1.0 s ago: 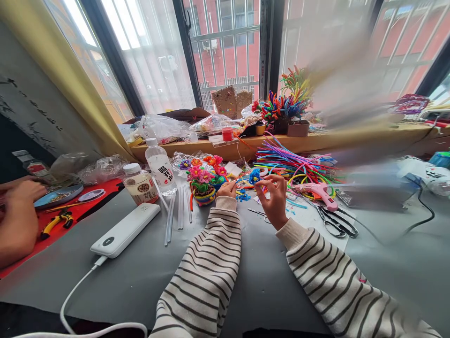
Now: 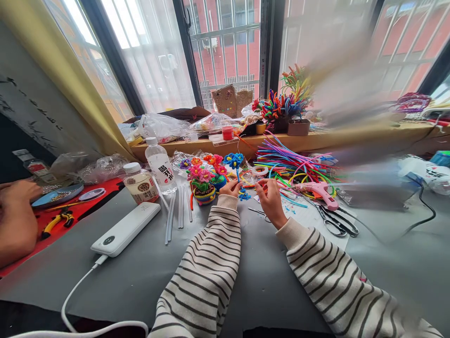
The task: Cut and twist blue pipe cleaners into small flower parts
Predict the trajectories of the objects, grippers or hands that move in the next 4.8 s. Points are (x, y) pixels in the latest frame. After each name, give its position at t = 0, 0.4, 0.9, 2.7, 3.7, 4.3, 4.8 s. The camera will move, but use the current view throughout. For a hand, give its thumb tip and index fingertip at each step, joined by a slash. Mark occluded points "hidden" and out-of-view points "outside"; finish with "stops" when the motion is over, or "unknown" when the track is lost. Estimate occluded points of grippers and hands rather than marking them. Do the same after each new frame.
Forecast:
blue pipe cleaner flowers: (235, 161) (236, 162) (234, 160) (249, 191) (253, 186) (236, 166) (238, 163)
left hand: (241, 183)/(241, 182) (244, 184)/(243, 184) (243, 183)/(242, 186) (245, 194)/(246, 193) (244, 191)/(245, 190) (234, 184)/(232, 182) (236, 186)/(235, 185)
right hand: (258, 185)/(258, 184) (255, 186)/(256, 186) (254, 187)/(255, 186) (253, 192)/(254, 184) (259, 185)/(261, 177) (247, 200)/(240, 201) (241, 196)/(238, 192)

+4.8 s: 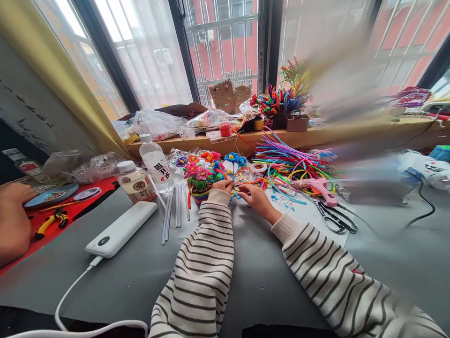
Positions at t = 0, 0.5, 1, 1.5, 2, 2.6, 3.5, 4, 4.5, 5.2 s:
blue pipe cleaner flowers: (236, 160) (242, 169) (261, 137) (249, 155) (239, 172) (238, 176) (234, 180) (231, 185) stops
bundle of multicolored pipe cleaners: (288, 154) (288, 154) (288, 154) (288, 154) (288, 154) (288, 154) (288, 154) (288, 154) (288, 154) (282, 144)
left hand: (234, 183)/(233, 182) (240, 186)/(241, 184) (246, 183)/(239, 169) (253, 180)/(248, 175) (227, 188)/(228, 183) (258, 209)/(250, 195) (256, 200)/(253, 193) (255, 201)/(250, 193) (257, 199)/(251, 192) (259, 199)/(257, 198)
right hand: (239, 194)/(237, 189) (238, 180)/(240, 185) (251, 151)/(249, 154) (242, 164)/(241, 168) (245, 172)/(243, 176) (243, 173)/(240, 174) (241, 173)/(239, 173) (252, 165)/(248, 164) (294, 145)/(294, 144) (290, 140)/(293, 141)

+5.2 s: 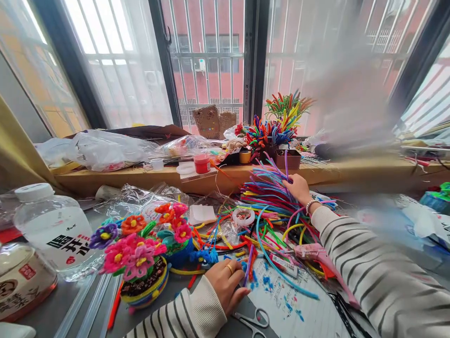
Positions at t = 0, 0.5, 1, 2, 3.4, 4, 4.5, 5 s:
bundle of multicolored pipe cleaners: (276, 188) (274, 186) (271, 183) hidden (273, 185) (267, 200) stops
right hand: (283, 180)/(286, 182) (276, 190)/(279, 184) (278, 192)/(278, 186) unknown

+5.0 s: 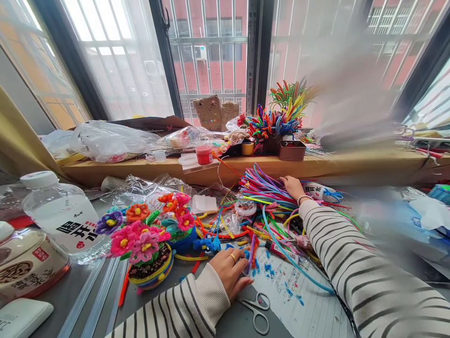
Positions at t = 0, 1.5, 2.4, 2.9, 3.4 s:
bundle of multicolored pipe cleaners: (270, 190) (267, 192) (279, 192) stops
long blue pipe cleaners: hidden hidden (289, 167) (303, 180) (331, 206)
left hand: (252, 283)/(248, 266) (255, 286)/(249, 267) (254, 282)/(248, 266) (247, 267)/(244, 254) (243, 261)/(240, 245)
right hand: (282, 181)/(282, 182) (282, 188)/(280, 190) (291, 167)/(288, 170) unknown

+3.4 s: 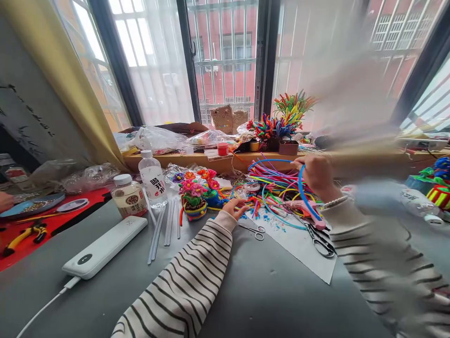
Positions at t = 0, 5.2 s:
long blue pipe cleaners: (301, 172) (265, 203)
left hand: (248, 207)/(246, 202) (240, 202)/(247, 204)
right hand: (294, 162)/(294, 164) (303, 276)/(297, 286)

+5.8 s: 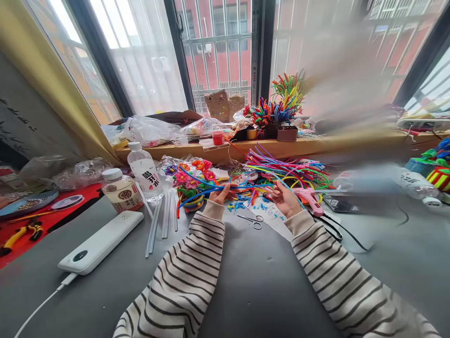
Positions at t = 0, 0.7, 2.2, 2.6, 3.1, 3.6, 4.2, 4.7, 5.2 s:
long blue pipe cleaners: (255, 188) (253, 192) (257, 197) (265, 190) (274, 192) (277, 187) (267, 197) (266, 193) (273, 192)
left hand: (231, 185)/(237, 187) (246, 196)/(252, 196) (213, 181)/(222, 187) (212, 181)/(222, 187) (235, 212)/(229, 214) (231, 202)/(228, 208) (241, 198)/(244, 199) (232, 189)/(233, 188) (224, 185)/(226, 182)
right hand: (279, 178)/(277, 183) (259, 191)/(258, 197) (268, 189)/(266, 194) (282, 182)/(277, 187) (287, 180)/(283, 189) (291, 180)/(284, 187) (270, 191)/(266, 196) (292, 184)/(279, 194) (268, 191)/(271, 207)

